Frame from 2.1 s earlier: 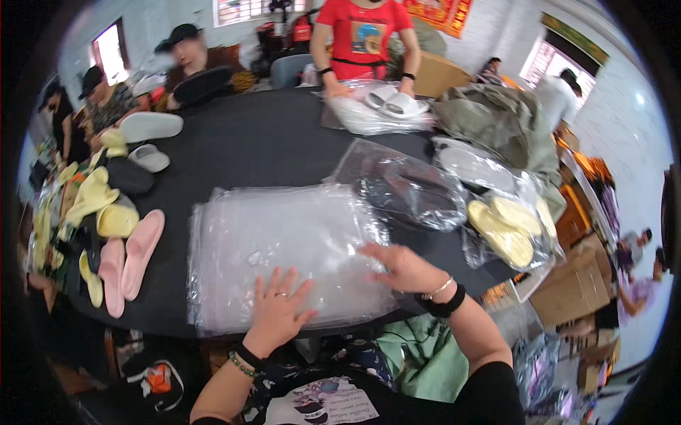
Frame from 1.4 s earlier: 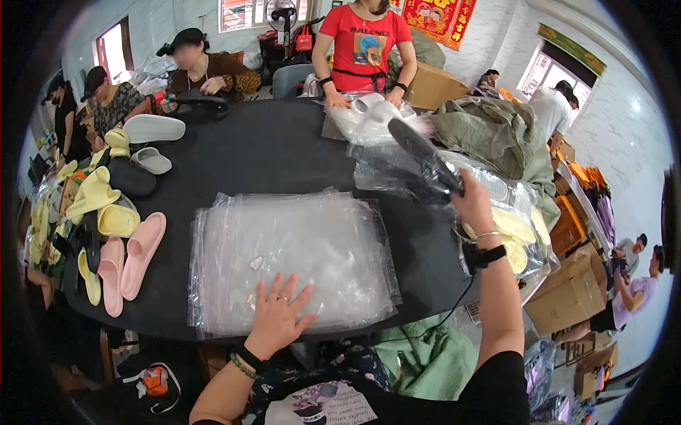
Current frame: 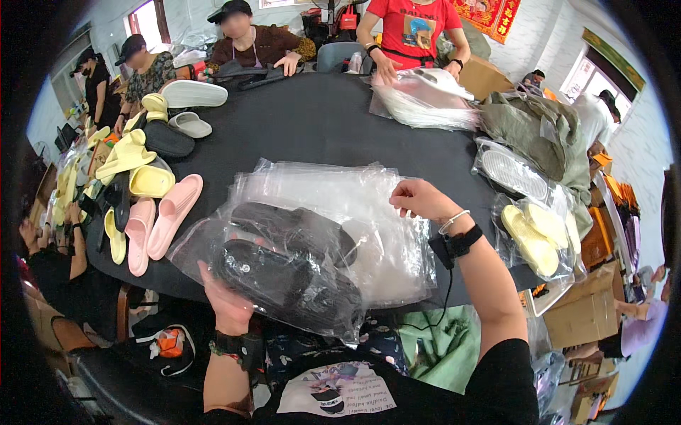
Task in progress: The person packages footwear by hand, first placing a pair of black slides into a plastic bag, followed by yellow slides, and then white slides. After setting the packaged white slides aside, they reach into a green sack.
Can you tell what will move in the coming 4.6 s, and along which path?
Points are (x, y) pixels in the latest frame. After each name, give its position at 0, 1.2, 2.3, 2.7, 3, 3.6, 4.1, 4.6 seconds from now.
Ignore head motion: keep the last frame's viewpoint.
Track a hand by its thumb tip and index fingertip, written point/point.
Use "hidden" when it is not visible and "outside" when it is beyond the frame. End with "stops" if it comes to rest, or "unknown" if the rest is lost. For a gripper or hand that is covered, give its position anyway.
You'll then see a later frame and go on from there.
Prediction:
pair of black slides: (289, 266) (303, 235) (329, 232) (334, 226) (334, 226) (334, 226) (337, 228) (244, 230)
clear plastic bag: (279, 260) (299, 230) (324, 232) (326, 229) (326, 229) (327, 229) (331, 232) (323, 237)
left hand: (201, 258)/(234, 235) (222, 259)/(227, 238) (403, 296)/(411, 281) (334, 260)/(335, 248) (240, 233)/(240, 218) (284, 228)/(300, 194) (335, 239)/(323, 223) (233, 237)/(232, 227)
right hand: (390, 201)/(391, 204) (394, 172)/(395, 175) (392, 178)/(394, 164) (402, 193)/(407, 159) (408, 263)/(392, 194) (410, 273)/(391, 206) stops

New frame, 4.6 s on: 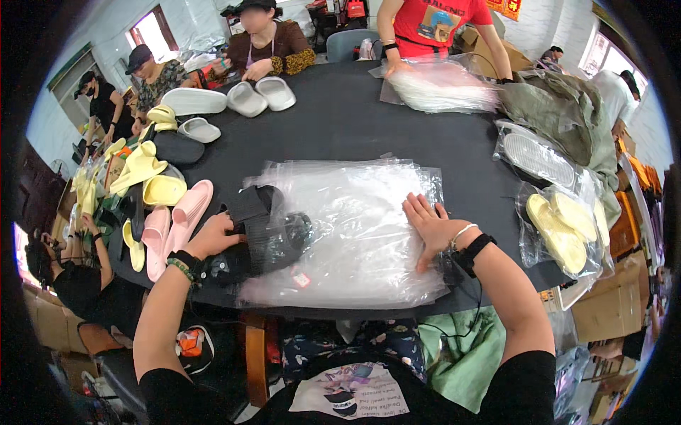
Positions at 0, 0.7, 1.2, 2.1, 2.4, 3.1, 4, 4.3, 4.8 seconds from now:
pair of black slides: (255, 234) (223, 222) (352, 217) (258, 230) (278, 226) (194, 200) (151, 182) stops
left hand: (246, 241)/(245, 231) (208, 220)/(203, 218) (337, 229)/(333, 222) (247, 217)/(237, 219) (268, 225)/(264, 223) (183, 187)/(181, 182) (349, 304)/(344, 269) (352, 303)/(348, 269) (363, 296)/(359, 264)
right hand: (423, 273)/(408, 202) (399, 291)/(400, 239) (390, 294)/(401, 258) unknown

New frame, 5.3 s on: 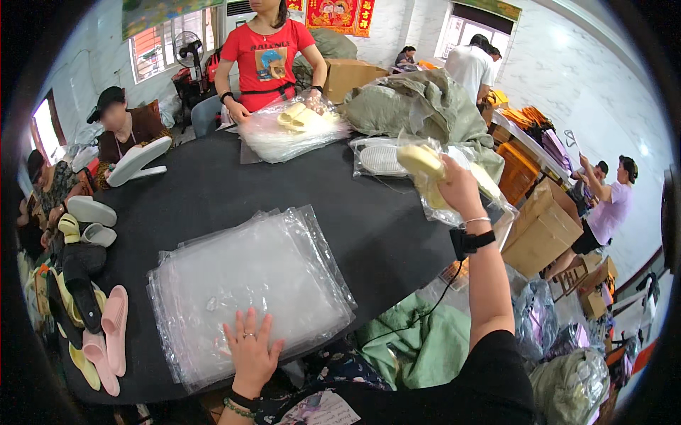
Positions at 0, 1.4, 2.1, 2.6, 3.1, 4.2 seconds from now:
pair of yellow slides: (438, 175) (230, 306) (244, 298) (245, 296) (250, 294) (271, 287)
clear plastic bag: (445, 183) (217, 300) (238, 295) (241, 297) (241, 297) (257, 291)
left hand: (282, 340)/(267, 318) (209, 329)/(225, 313) (243, 339)/(271, 331) (322, 342)/(320, 317) (229, 335)/(216, 314) (153, 289)/(175, 285)
right hand: (442, 179)/(443, 155) (276, 235)/(301, 240) (286, 215)/(287, 220) (280, 210)/(283, 215) (286, 227)/(295, 228) (314, 254)/(310, 222)

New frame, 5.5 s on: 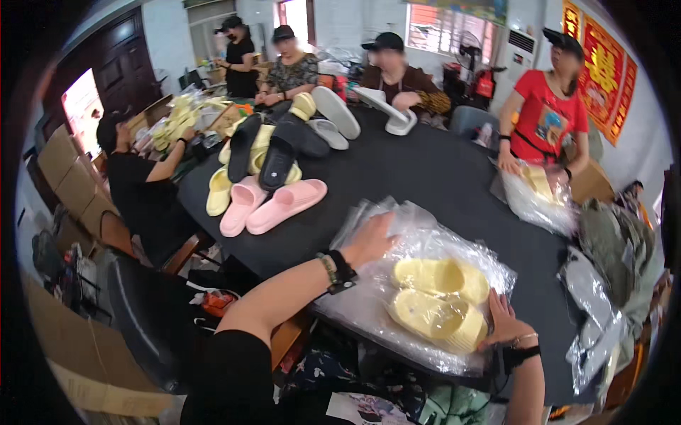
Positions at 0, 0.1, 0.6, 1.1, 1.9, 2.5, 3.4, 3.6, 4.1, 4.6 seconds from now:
pair of yellow slides: (441, 301) (441, 301) (441, 301) (441, 301) (441, 301) (441, 301) (442, 299) (440, 302) (357, 259) (397, 190)
left hand: (398, 239)/(393, 215) (406, 234)/(399, 199) (429, 211)/(428, 213) (403, 232)/(396, 234) (379, 268)/(380, 237) (421, 294)/(456, 268) (451, 310)/(446, 289) (448, 312)/(440, 296) (355, 259)/(353, 251) (369, 189)/(356, 190)

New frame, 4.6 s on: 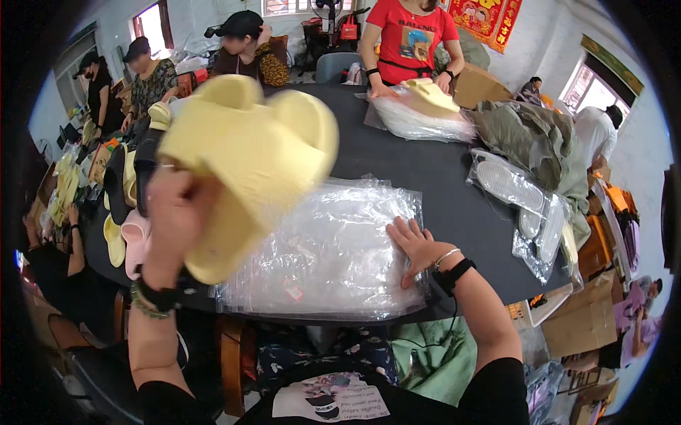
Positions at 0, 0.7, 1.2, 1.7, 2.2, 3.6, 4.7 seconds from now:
pair of yellow slides: (245, 165) (308, 242) (309, 243) (316, 239) (368, 231) (322, 274) (210, 220)
left hand: (211, 178)/(201, 184) (314, 240)/(300, 243) (316, 240)/(301, 244) (326, 238)/(308, 241) (384, 227)/(368, 228) (325, 279)/(307, 281) (219, 224)/(210, 222)
right hand: (408, 288)/(391, 227) (384, 242)/(381, 183) (387, 265)/(391, 198) unknown

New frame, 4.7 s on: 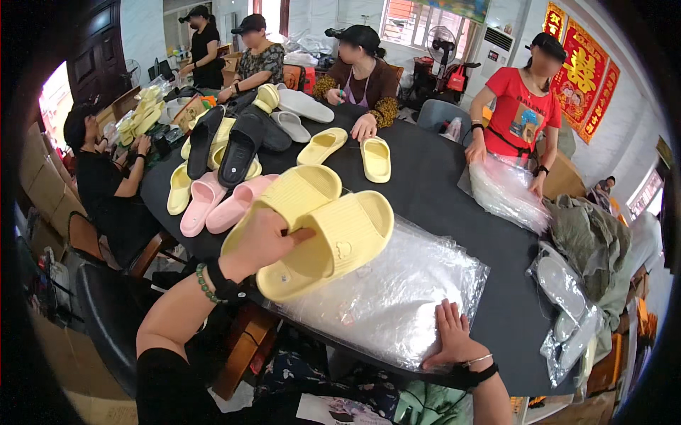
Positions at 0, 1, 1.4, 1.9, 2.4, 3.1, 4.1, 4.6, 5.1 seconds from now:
pair of yellow slides: (311, 228) (203, 146) (210, 145) (228, 146) stops
pair of white slides in a clear bag: (571, 340) (571, 340) (571, 340) (571, 340) (571, 340) (571, 340) (566, 348) (553, 298) (423, 289)
left hand: (313, 233)/(303, 226) (231, 173)/(228, 146) (233, 163)/(232, 145) (370, 351)/(382, 309) (380, 359)/(395, 327) (383, 356)/(397, 323) (381, 362)/(393, 328) (396, 362)/(404, 319) (354, 307)/(382, 295)

